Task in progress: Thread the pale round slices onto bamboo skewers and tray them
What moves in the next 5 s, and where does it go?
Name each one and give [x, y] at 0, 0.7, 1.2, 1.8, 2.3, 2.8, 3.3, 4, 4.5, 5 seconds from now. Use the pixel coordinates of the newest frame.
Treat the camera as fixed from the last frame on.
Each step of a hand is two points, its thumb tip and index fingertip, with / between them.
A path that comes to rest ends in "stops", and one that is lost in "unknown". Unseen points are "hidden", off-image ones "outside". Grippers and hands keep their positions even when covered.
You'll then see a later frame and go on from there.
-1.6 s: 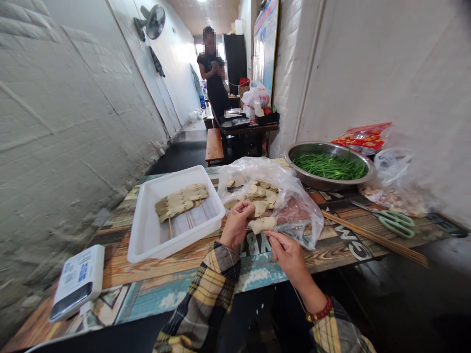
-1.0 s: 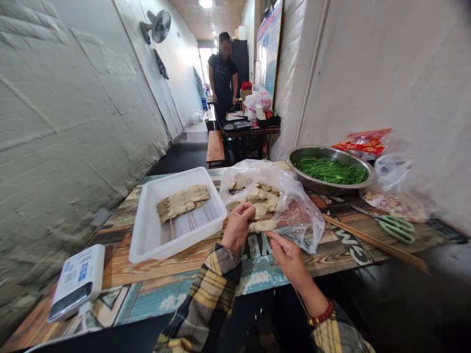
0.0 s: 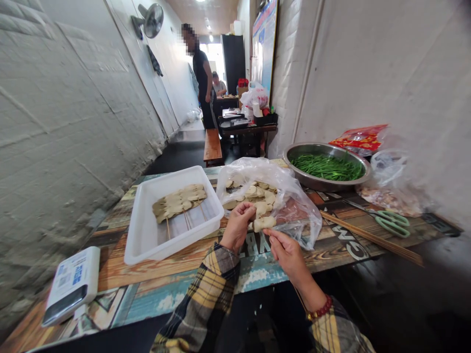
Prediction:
left hand: [258, 208]/[255, 209] [258, 208]/[254, 209] [260, 209]/[255, 210] [261, 208]/[262, 209] [264, 212]/[261, 213] [260, 205]/[266, 205] [259, 205]/[262, 203] [263, 207]/[265, 208] [267, 209]/[271, 211] [269, 211]/[273, 212]
right hand: [271, 237]/[263, 231] [271, 235]/[264, 237] [271, 234]/[265, 237] [276, 231]/[270, 235] [274, 233]/[268, 235] [273, 234]/[267, 235] [268, 235]/[263, 237] [270, 237]/[265, 241] [271, 235]/[265, 239] [273, 234]/[268, 238]

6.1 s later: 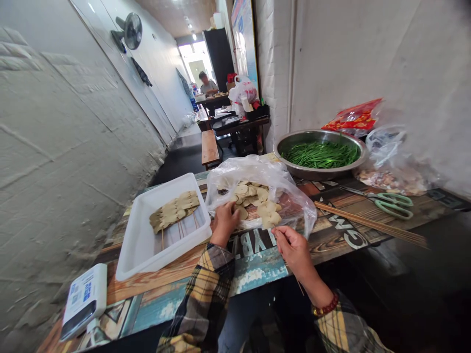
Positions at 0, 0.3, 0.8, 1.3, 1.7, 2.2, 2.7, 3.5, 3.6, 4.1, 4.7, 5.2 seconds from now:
bamboo skewer with pale slices: [270, 217] [269, 216] [265, 219] [254, 228] stops
pale round slice: [240, 212] [241, 212] [245, 207] [244, 206] [241, 204] [240, 203] [239, 202] [244, 207] stops
left hand: [237, 210]/[238, 205] [237, 212]/[238, 209] [246, 208]/[242, 202] [239, 205]/[238, 205] [238, 206]/[235, 204] [236, 205]/[234, 204] [237, 204]/[235, 204] [241, 207]/[239, 208] stops
right hand: [275, 231]/[271, 237] [275, 230]/[271, 235] [272, 234]/[268, 238] [262, 240]/[259, 244] stops

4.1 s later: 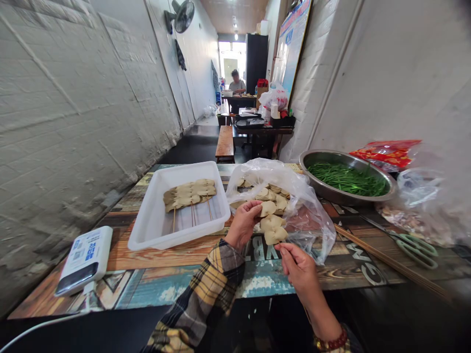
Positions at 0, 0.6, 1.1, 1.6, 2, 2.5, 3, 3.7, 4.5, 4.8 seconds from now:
bamboo skewer with pale slices: [274, 231] [274, 231] [274, 230] [275, 230] [276, 230] [277, 230] [279, 228] [278, 220] [280, 221] [281, 221]
pale round slice: [267, 208] [269, 210] [270, 209] [271, 210] [273, 211] [275, 210] [277, 208] [278, 209] [280, 211] [282, 213]
left hand: [265, 206]/[264, 206] [268, 209]/[266, 209] [267, 208]/[264, 208] [267, 209]/[263, 208] [270, 211]/[267, 211] [272, 208]/[271, 211] [272, 207]/[277, 208] [278, 210]/[279, 208] [280, 213]/[282, 213] [282, 214]/[284, 215]
right hand: [280, 247]/[274, 250] [280, 248]/[273, 249] [281, 246]/[274, 248] [281, 246]/[274, 248] [282, 245]/[274, 248] [284, 245]/[276, 248] [286, 243]/[279, 245] [279, 239]/[271, 239] stops

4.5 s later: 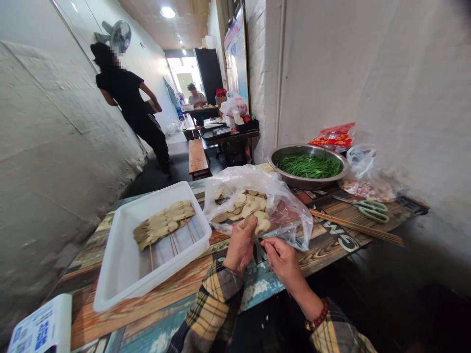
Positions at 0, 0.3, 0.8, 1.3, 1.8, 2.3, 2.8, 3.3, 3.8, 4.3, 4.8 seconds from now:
bamboo skewer with pale slices: [261, 225] [262, 224] [265, 226] [257, 231] [255, 233] [257, 233] [266, 226] [264, 227] [266, 229] [266, 229] [260, 235]
pale round slice: [258, 216] [260, 217] [263, 218] [252, 221] [250, 223] [252, 217] [260, 210] [258, 213] [259, 216] [259, 214] [253, 216]
left hand: [258, 218]/[261, 217] [261, 218]/[263, 219] [263, 219]/[266, 220] [242, 212]/[245, 210] [245, 214]/[247, 214] [249, 215]/[249, 214] [258, 220]/[255, 219] [263, 220]/[264, 222] [265, 221]/[266, 227] [261, 218]/[264, 220] [249, 213]/[252, 217]

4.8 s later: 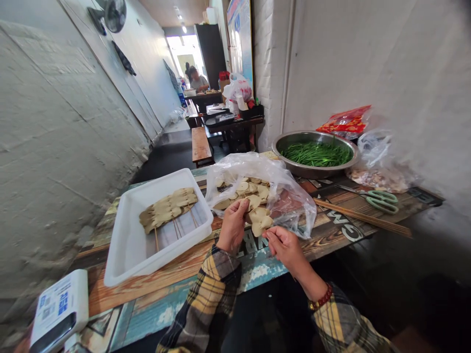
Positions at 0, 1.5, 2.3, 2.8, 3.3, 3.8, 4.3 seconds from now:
bamboo skewer with pale slices: [260, 222] [263, 216] [258, 210] [261, 211] [262, 214] [255, 219] [257, 218]
left hand: [250, 200]/[252, 204] [250, 201]/[254, 204] [261, 210]/[256, 200] [266, 213]/[259, 202] [254, 202]/[258, 203] [245, 199]/[245, 201] [247, 200]/[247, 202]

